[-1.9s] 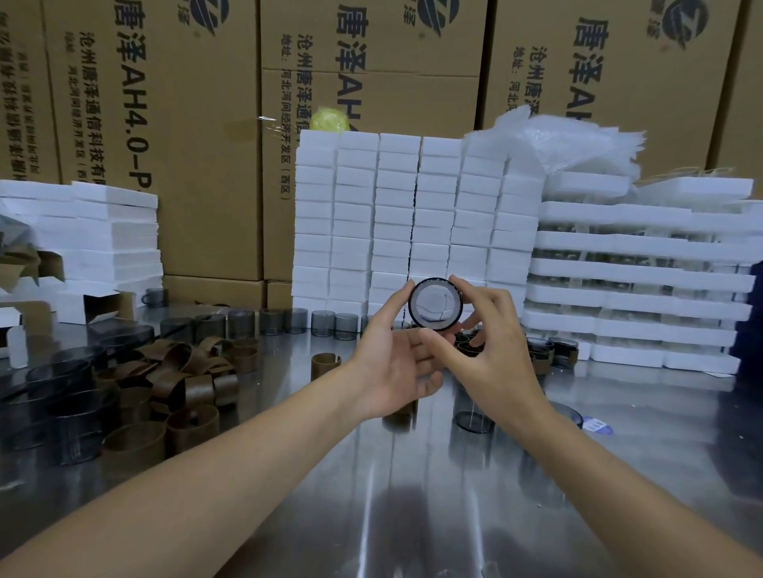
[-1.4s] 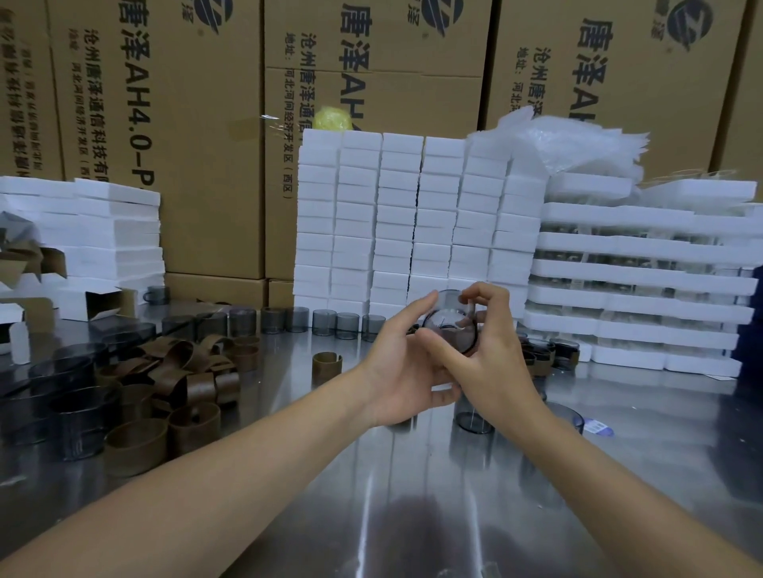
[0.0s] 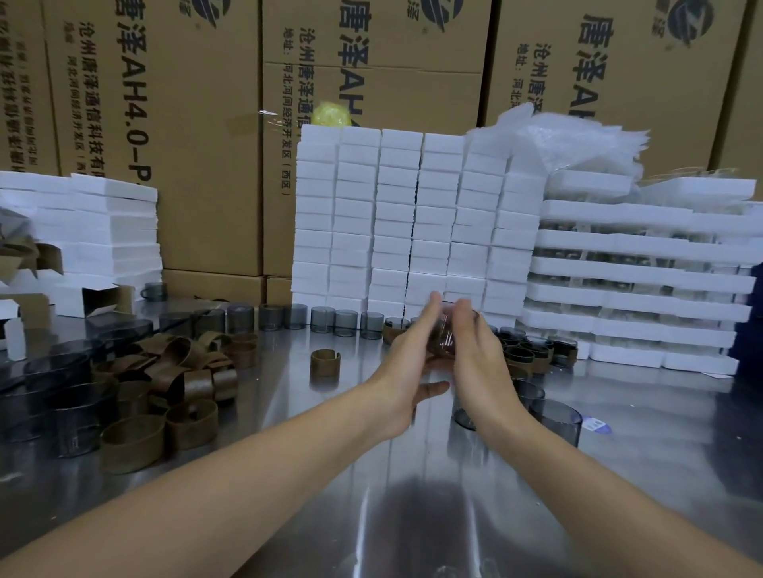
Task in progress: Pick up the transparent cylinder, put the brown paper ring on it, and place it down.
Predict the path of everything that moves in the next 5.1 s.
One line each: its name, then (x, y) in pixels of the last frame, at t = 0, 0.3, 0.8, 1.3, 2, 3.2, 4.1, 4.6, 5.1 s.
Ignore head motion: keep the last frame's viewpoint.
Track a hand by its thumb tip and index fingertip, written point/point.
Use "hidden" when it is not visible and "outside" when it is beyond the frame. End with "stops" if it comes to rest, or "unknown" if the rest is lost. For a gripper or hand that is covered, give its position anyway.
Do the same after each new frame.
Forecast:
smoky transparent cylinder: (444, 329) (443, 325) (437, 325) (439, 339) (471, 334) (463, 330) (399, 374) (430, 344) (428, 304)
brown paper ring: hidden hidden hidden hidden (402, 394) (434, 337) (374, 380) (411, 355) (409, 314)
left hand: (442, 294)/(468, 319) (448, 299)/(461, 320) (418, 299)/(446, 321) (416, 301)/(454, 329) (415, 408)/(401, 383) (426, 305)/(438, 355) unknown
right hand: (456, 299)/(432, 312) (465, 296)/(424, 310) (455, 296)/(438, 292) (417, 315)/(427, 286) (451, 314)/(461, 302) (416, 351)/(452, 308) (354, 400)/(380, 346) (389, 382)/(423, 301) (427, 311)/(430, 294)

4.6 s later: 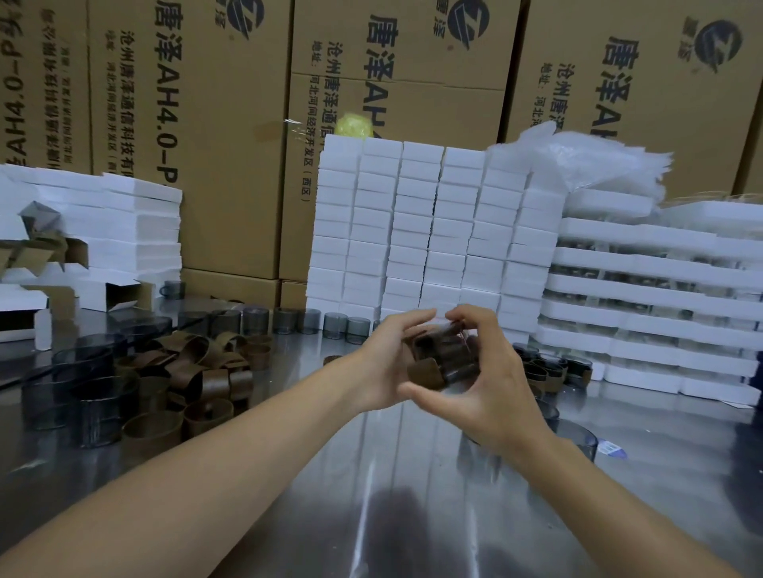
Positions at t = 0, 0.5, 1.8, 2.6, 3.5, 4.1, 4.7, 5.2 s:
smoky transparent cylinder: (448, 356) (447, 317) (471, 307) (456, 312) (457, 315) (457, 321) (458, 335) (455, 333)
brown paper ring: (429, 367) (429, 326) (471, 309) (456, 312) (457, 313) (457, 320) (458, 329) (455, 329)
right hand: (405, 393)/(443, 314) (446, 323)/(448, 306) (495, 299)/(468, 306) (467, 338)/(475, 298) (473, 341)/(476, 303) (467, 348)/(472, 311) (441, 358)/(461, 305) (438, 358)/(456, 306)

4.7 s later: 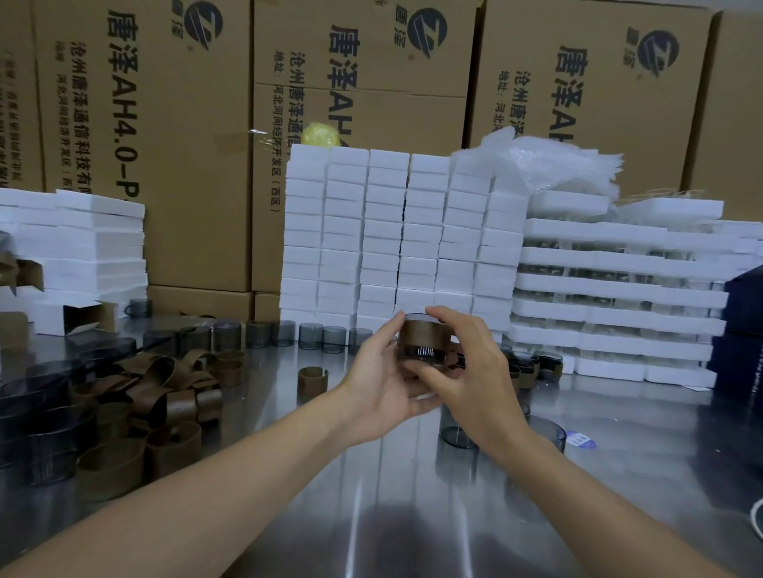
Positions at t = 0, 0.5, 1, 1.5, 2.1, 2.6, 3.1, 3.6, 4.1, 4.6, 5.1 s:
smoky transparent cylinder: (423, 341) (420, 340) (420, 349) (398, 405) (396, 389) (432, 385) stops
brown paper ring: (423, 335) (420, 335) (420, 343) (398, 401) (396, 389) (432, 385) stops
smoky transparent cylinder: (458, 427) (458, 427) (458, 427) (458, 427) (458, 427) (458, 427) (458, 427) (458, 421) (397, 436) (397, 337) (397, 337)
left hand: (409, 316)/(451, 341) (409, 318)/(444, 331) (402, 320)/(444, 346) (404, 398)/(407, 379) (378, 406)/(373, 362) (380, 413)/(389, 389) (358, 399)/(362, 376) (355, 399)/(354, 380) (367, 406)/(399, 398) (399, 357)/(385, 304) (407, 352)/(388, 302)
right hand: (412, 364)/(428, 310) (409, 364)/(424, 311) (411, 369)/(419, 316) (394, 427)/(402, 383) (378, 449)/(370, 418) (378, 450)/(378, 437) (377, 451)/(378, 442) (436, 436)/(468, 407) (393, 441)/(399, 397) (404, 366)/(420, 308) (402, 356)/(418, 306)

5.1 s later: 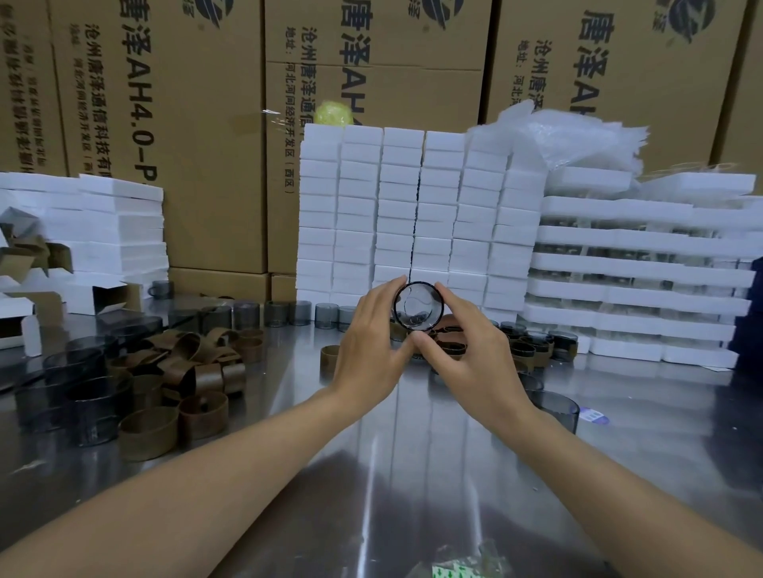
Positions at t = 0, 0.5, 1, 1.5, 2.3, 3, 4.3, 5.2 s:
smoky transparent cylinder: (417, 306) (443, 330) (435, 309) (440, 306) (443, 308) (443, 328) (425, 388) (423, 370)
brown paper ring: (329, 360) (329, 360) (329, 360) (329, 360) (329, 360) (329, 360) (353, 359) (409, 385)
left hand: (423, 328)/(404, 279) (434, 347)/(433, 292) (437, 333)/(423, 283) (462, 327)/(434, 279) (444, 303)/(457, 311) (435, 305)/(448, 322) (370, 370)/(362, 365) (411, 412)/(415, 386)
right hand: (418, 331)/(434, 283) (443, 307)/(460, 317) (452, 300)/(467, 286) (455, 346)/(447, 311) (437, 333)/(455, 266) (440, 347)/(443, 282) (405, 410)/(435, 386) (419, 394)/(403, 345)

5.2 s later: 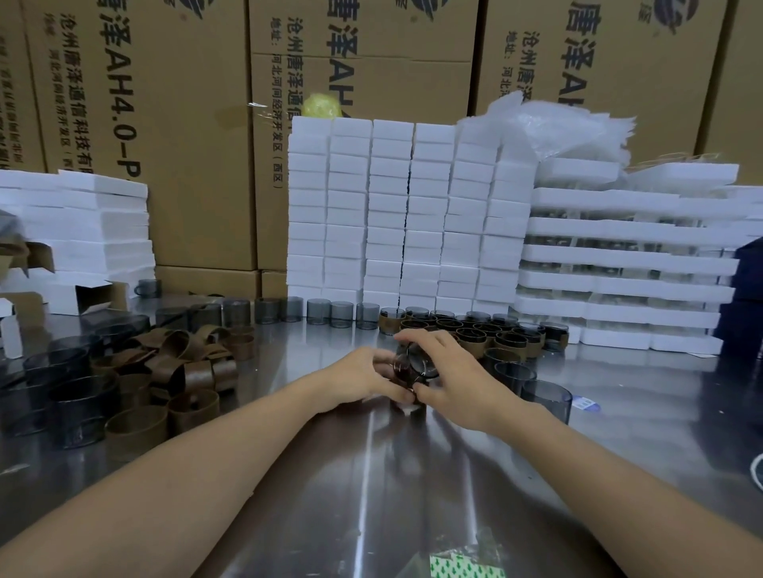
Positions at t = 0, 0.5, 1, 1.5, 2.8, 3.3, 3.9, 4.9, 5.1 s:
smoky transparent cylinder: (417, 362) (430, 357) (433, 345) (421, 355) (474, 317) (468, 315) (470, 323) (402, 363) (402, 365)
brown paper ring: (403, 377) (416, 371) (420, 354) (412, 357) (460, 316) (463, 311) (463, 315) (398, 364) (399, 368)
left hand: (406, 405)/(409, 379) (414, 367)/(415, 371) (419, 322)/(437, 350) (423, 322)/(440, 337) (416, 292)/(432, 312) (435, 284)/(462, 276) (433, 294)/(447, 307) (415, 372)/(384, 338) (407, 386)/(378, 335)
right hand: (413, 386)/(396, 338) (402, 388)/(423, 339) (399, 362)/(425, 333) (398, 364)/(404, 310) (435, 319)/(455, 298) (452, 306)/(468, 290) (451, 308)/(465, 304) (480, 296)/(483, 279) (498, 307)/(499, 298)

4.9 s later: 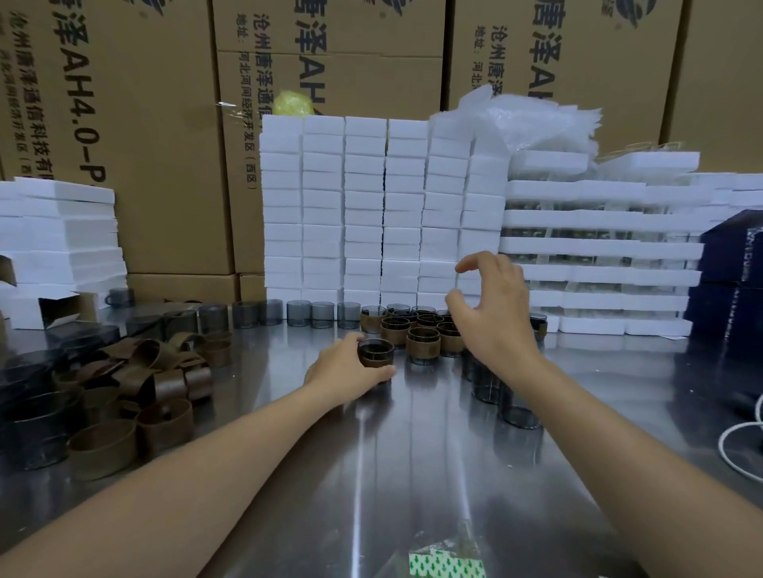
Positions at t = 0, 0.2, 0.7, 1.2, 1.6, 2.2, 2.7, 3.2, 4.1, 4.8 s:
smoky transparent cylinder: (376, 361) (376, 363) (405, 360) stops
brown paper ring: (376, 362) (377, 365) (406, 359) stops
smoky transparent cylinder: (477, 365) (477, 365) (477, 365) (451, 369) (403, 334) (400, 295) (401, 293) (398, 293) (394, 284) (387, 281)
left hand: (395, 369)/(365, 337) (388, 383)/(358, 334) (383, 376)/(374, 330) (404, 364)/(406, 331) (423, 362)/(399, 315) (399, 316)/(390, 269) (399, 315)/(390, 265) (402, 315)/(388, 264) (404, 281)/(395, 289) (368, 262)/(413, 313)
right hand: (455, 289)/(457, 272) (474, 300)/(475, 291) (472, 329)/(477, 334) (453, 368)/(465, 360) (409, 352)/(419, 336) (409, 320)/(412, 272) (411, 318)/(414, 269) (411, 318)/(413, 270) (409, 317)/(426, 258) (403, 328)/(412, 255)

